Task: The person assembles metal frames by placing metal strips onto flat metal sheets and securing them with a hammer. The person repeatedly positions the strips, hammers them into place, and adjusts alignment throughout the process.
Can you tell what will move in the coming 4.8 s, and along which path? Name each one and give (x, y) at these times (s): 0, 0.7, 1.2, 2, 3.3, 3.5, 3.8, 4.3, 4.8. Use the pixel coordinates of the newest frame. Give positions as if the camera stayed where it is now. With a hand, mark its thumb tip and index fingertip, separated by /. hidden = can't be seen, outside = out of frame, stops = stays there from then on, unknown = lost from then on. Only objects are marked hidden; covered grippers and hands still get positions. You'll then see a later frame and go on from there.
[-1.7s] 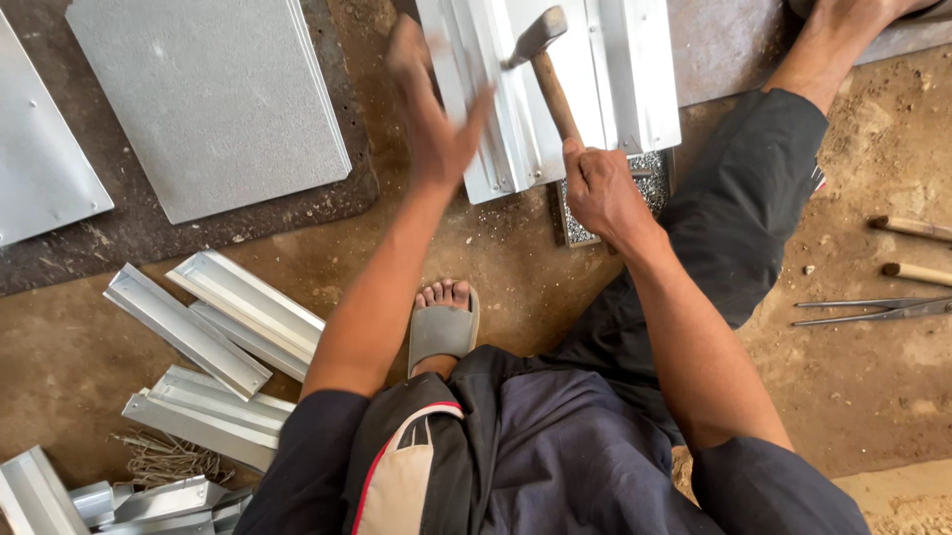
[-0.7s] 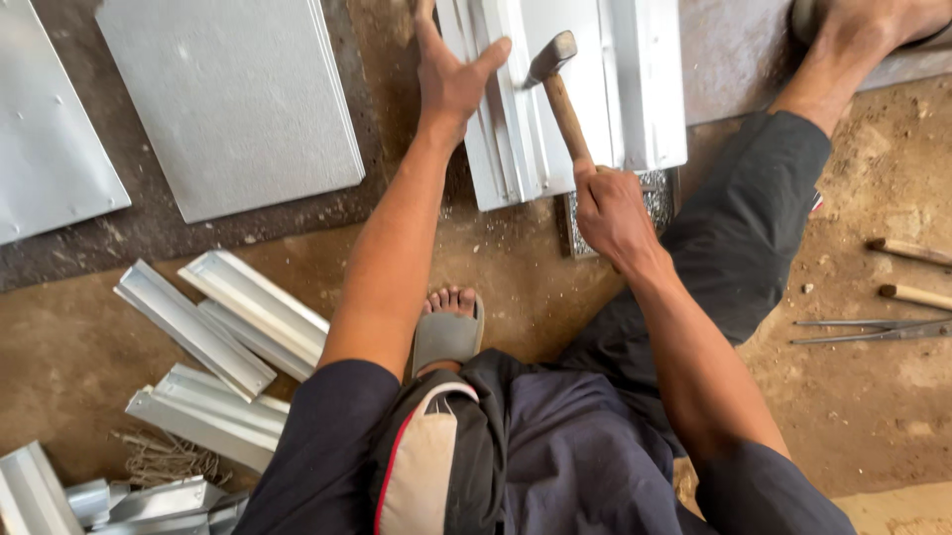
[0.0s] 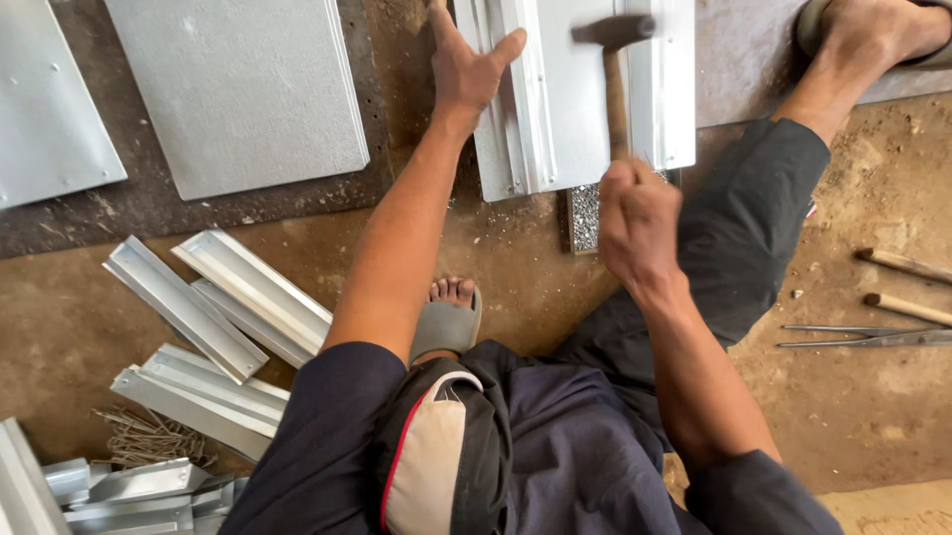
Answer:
wooden-handled hammer: (616, 104) (567, 286) (540, 291) (540, 291) (579, 295) (597, 228) (588, 199) (589, 206) (644, 252)
metal sheet with two attached channels: (577, 82) (581, 85) (534, 86) (533, 72) (535, 89) stops
left hand: (520, 41)/outside (530, 38)/outside (545, 151)/(501, 116) (492, 147)/(526, 147) (495, 148)/(527, 155) (498, 150)/(528, 156) (503, 153)/(528, 156) stops
right hand: (622, 168)/(617, 202) (552, 299)/(573, 322) (590, 232)/(594, 239) (555, 190)/(555, 185) (578, 308)/(580, 290) (606, 274)/(594, 292) (603, 246)/(605, 271) (599, 245)/(602, 269) (612, 263)/(598, 274)

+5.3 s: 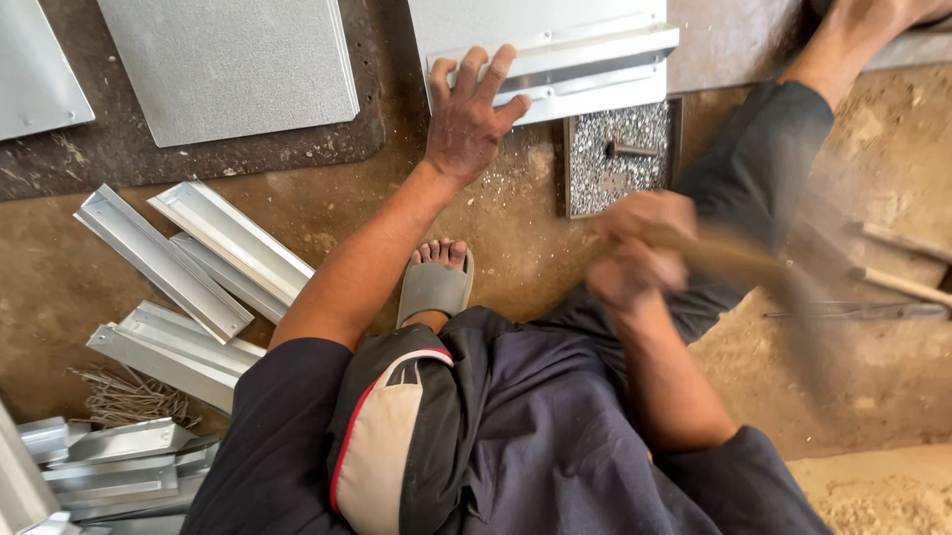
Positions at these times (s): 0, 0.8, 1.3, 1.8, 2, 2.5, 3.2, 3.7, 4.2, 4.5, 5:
wooden-handled hammer: (721, 259) (541, 251) (541, 251) (541, 251) (541, 251) (541, 251) (541, 251) (569, 231) (598, 154) (614, 164) (613, 148)
metal sheet with two attached channels: (538, 30) (493, 30) (461, 37) (452, 28) (456, 34) (455, 36) (452, 37) (455, 52) (454, 40) (455, 48) (453, 32)
left hand: (510, 101)/(522, 103) (526, 82)/(553, 46) (562, 131)/(551, 76) (513, 97)/(545, 65) (526, 103)/(550, 58) (541, 114)/(553, 49) (524, 104)/(545, 68) (510, 101)/(542, 66) (515, 102)/(545, 63) (517, 110)/(546, 65) (512, 98)/(544, 66)
right hand: (594, 203)/(597, 231) (588, 194)/(591, 199) (594, 189)/(596, 187) (557, 141)/(560, 132) (556, 132)/(558, 125) (561, 107)/(555, 103) (576, 110)/(580, 95) (563, 252)/(559, 261) (597, 196)/(593, 227) (603, 198)/(598, 223) (613, 208)/(597, 233)

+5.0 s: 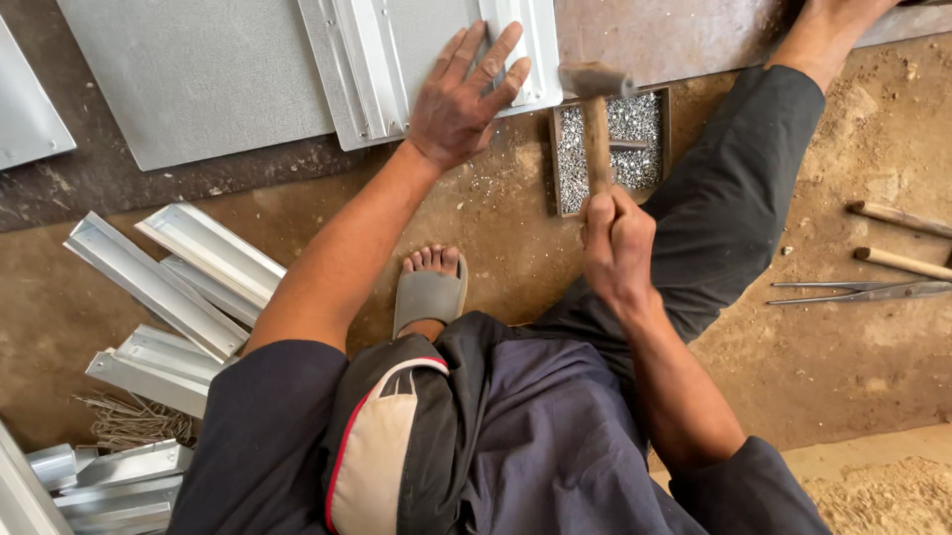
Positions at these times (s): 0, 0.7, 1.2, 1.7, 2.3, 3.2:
wooden-handled hammer: (598, 146) (582, 170) (539, 251) stops
metal sheet with two attached channels: (428, 36) (431, 39) (432, 41) (458, 31) (459, 37) (461, 46)
left hand: (495, 99)/(523, 65) (491, 92)/(523, 56) (454, 90)/(514, 63) (487, 95)/(518, 56) (492, 109)/(517, 60) (496, 112)/(519, 58)
right hand: (602, 207)/(588, 232) (583, 200)/(581, 231) (563, 202)/(578, 195) (575, 178)/(583, 186) (531, 131)/(531, 126) (564, 113)/(560, 102)

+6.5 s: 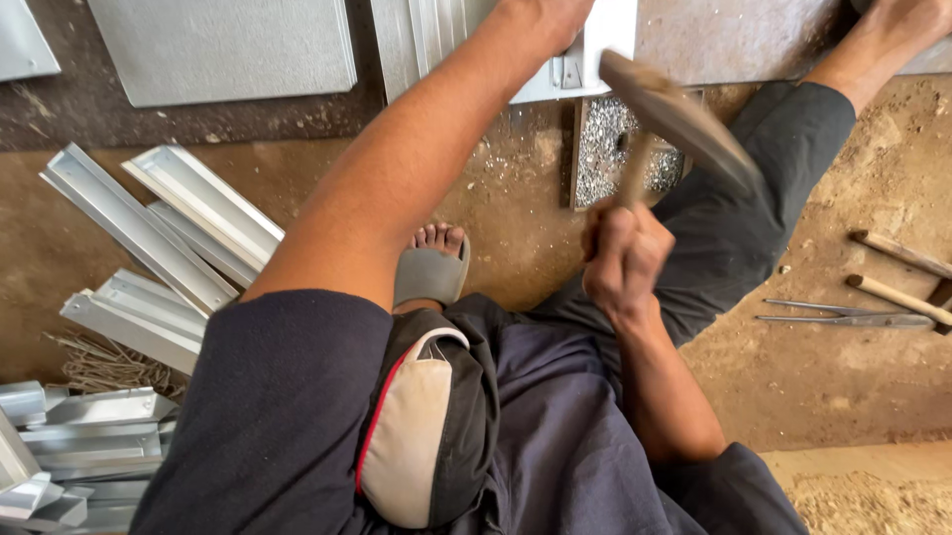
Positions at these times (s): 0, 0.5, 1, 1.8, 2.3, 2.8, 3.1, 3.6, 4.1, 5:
wooden-handled hammer: (637, 166) (774, 325) (542, 233) (547, 225) (548, 224) (549, 229) (549, 230) (546, 239) stops
flat square metal sheet: (223, 33) (223, 33) (223, 33) (223, 33) (223, 33) (223, 33) (218, 14) outside (553, 33) (564, 34)
folded metal channel strip: (205, 210) (205, 210) (205, 210) (205, 210) (205, 210) (205, 210) (205, 210) (205, 210) (205, 210) (247, 243)
right hand: (619, 219)/(598, 237) (654, 272)/(637, 265) (532, 238)/(541, 267) (532, 229)/(549, 250) (534, 233)/(552, 253) (532, 234)/(549, 255) (535, 235)/(555, 251) (564, 232)/(575, 218) (556, 202)/(562, 202) (532, 221)/(553, 224)

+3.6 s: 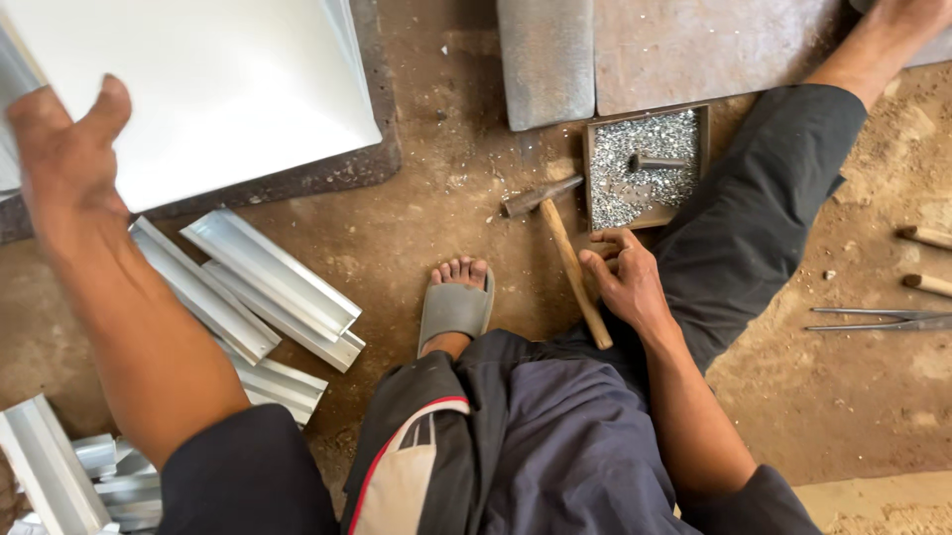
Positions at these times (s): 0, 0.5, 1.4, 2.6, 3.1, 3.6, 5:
flat square metal sheet: (201, 82) (554, 71) (566, 70) (599, 61) (613, 70) (609, 60) outside
folded metal channel strip: (272, 273) (272, 273) (289, 290) (546, 69) (526, 74) (532, 72) outside
left hand: (124, 95)/(113, 96) (476, 70)/(467, 54) (295, 303)/(252, 291) (547, 62)/(524, 9) (520, 55)/(539, 31) (540, 73)/(534, 44) (538, 57)/(535, 36)
right hand: (586, 255)/(596, 240) (575, 226)/(581, 225) (554, 247)/(575, 248) (567, 125)/(561, 112) (537, 136)/(552, 152) (549, 137)/(551, 89) (546, 132)/(545, 86)

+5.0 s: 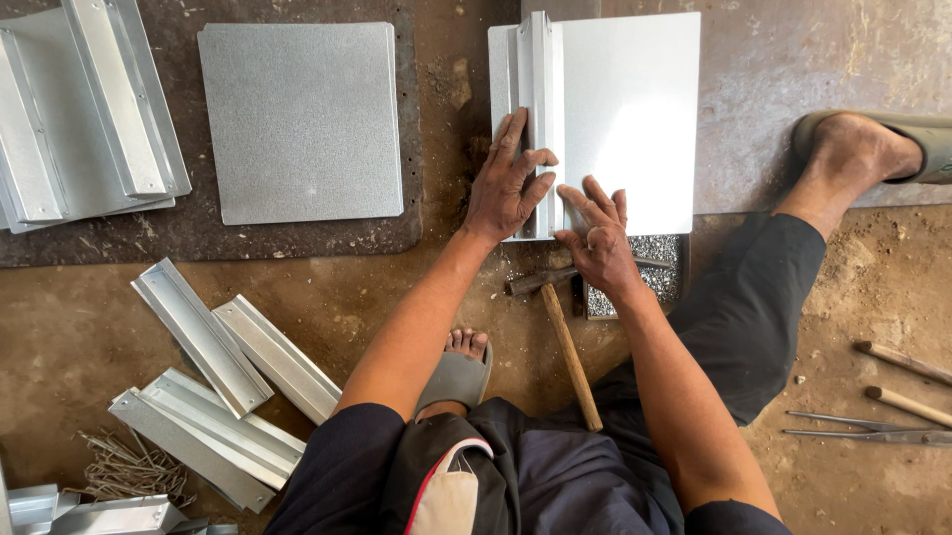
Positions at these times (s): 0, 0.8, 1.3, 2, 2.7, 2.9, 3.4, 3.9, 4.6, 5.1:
wooden-handled hammer: (567, 346) (567, 346) (567, 346) (567, 346) (567, 346) (567, 346) (567, 346) (567, 346) (567, 341) (619, 279)
flat square metal sheet: (598, 128) (611, 178) (599, 184) (599, 192) (602, 189) (608, 197) (611, 194) (603, 194) (604, 122) (606, 114)
folded metal channel strip: (541, 126) (550, 180) (539, 180) (548, 185) (555, 182) (560, 190) (561, 186) (554, 185) (541, 119) (552, 114)
left hand: (552, 174)/(551, 158) (553, 180)/(549, 164) (534, 221)/(546, 218) (550, 222)/(551, 224) (563, 222)/(558, 215) (574, 227)/(559, 208) (576, 228)/(562, 207) (567, 228)/(557, 217) (555, 229)/(551, 214) (559, 228)/(555, 215)
right hand: (553, 233)/(556, 196) (553, 238)/(558, 241) (557, 237)/(561, 238) (597, 301)/(596, 304) (574, 252)/(572, 247) (575, 236)/(572, 234) (572, 231)/(570, 227) (603, 228)/(610, 262) (545, 357)/(570, 357) (621, 312)/(611, 337)

